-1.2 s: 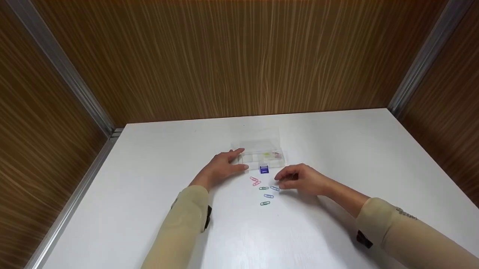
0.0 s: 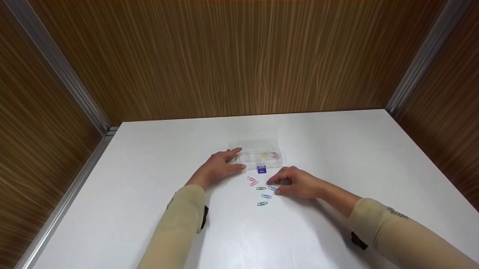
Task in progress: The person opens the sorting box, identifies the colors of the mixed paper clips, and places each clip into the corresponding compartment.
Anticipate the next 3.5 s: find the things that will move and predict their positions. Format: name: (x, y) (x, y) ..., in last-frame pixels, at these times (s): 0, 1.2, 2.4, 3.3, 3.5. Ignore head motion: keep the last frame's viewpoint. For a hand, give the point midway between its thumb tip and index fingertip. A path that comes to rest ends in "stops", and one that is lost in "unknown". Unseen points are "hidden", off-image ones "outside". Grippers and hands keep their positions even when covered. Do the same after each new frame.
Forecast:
blue paper clip: (272, 188) (273, 190) (272, 191) (274, 156) (274, 156)
right hand: (275, 186) (277, 187) (279, 188) (283, 155) (282, 153)

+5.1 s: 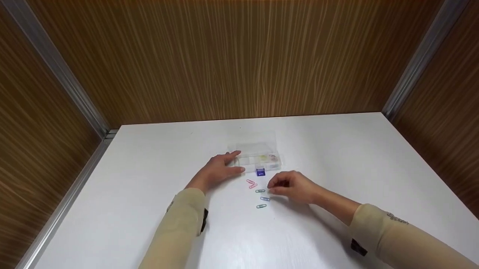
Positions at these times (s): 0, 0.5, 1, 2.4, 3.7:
right hand: (273, 189) (270, 195) (268, 196) (271, 199) (273, 188)

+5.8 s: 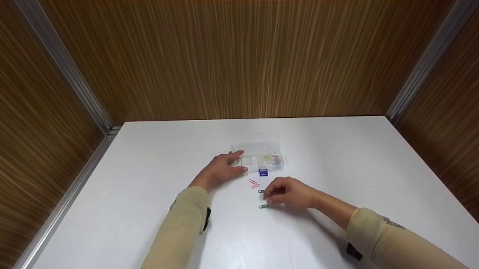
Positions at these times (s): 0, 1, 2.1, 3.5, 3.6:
green paper clip: (263, 206) (263, 206) (263, 207) (268, 196) (267, 188)

